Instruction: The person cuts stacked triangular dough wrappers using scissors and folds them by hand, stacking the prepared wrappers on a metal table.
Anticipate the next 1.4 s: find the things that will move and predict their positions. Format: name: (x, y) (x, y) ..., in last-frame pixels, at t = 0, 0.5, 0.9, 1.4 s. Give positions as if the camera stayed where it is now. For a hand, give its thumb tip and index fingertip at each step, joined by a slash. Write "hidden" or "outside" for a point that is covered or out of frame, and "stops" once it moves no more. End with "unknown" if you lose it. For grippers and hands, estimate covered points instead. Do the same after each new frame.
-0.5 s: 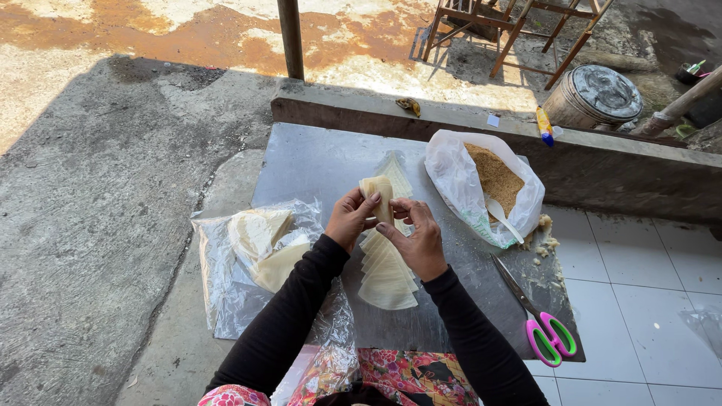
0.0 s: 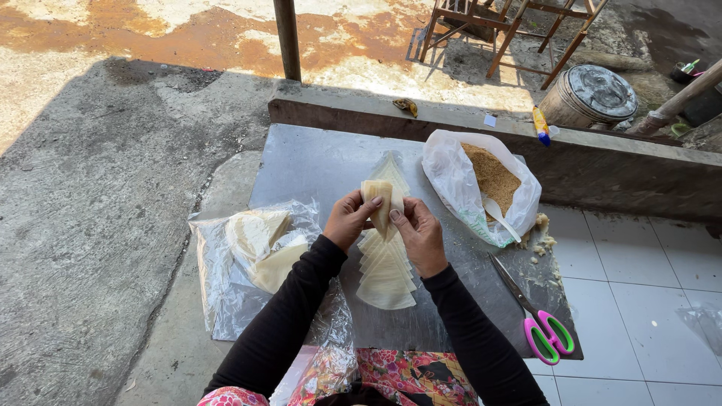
small stack of triangular dough wrappers: (377, 202) (354, 192) stops
single triangular dough wrapper: (394, 211) (391, 247) (392, 273) (388, 279)
left hand: (377, 199)/(382, 197) (347, 180)/(351, 179) stops
right hand: (393, 213)/(393, 203) (405, 259)/(405, 245) (394, 300)/(391, 282) (392, 306)/(389, 286)

